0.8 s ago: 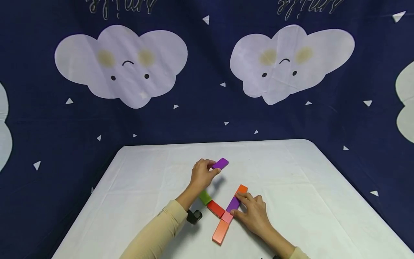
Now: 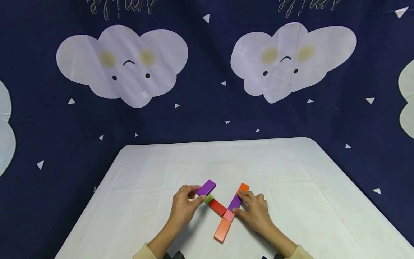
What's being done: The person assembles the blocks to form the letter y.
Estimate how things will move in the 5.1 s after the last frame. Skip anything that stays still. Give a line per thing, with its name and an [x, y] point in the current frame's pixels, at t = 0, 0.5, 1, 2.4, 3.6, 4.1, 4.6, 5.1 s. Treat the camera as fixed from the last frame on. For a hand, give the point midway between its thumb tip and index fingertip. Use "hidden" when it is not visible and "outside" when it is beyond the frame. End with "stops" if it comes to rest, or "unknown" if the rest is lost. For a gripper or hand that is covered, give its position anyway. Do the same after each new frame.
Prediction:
purple rectangular block: [206, 189] [197, 213] [194, 228] [198, 244] [200, 246] [207, 250] [211, 252] [213, 251]
left hand: [204, 193] [195, 217] [193, 235] [195, 239] [202, 244] [209, 248] [214, 252] [216, 251]

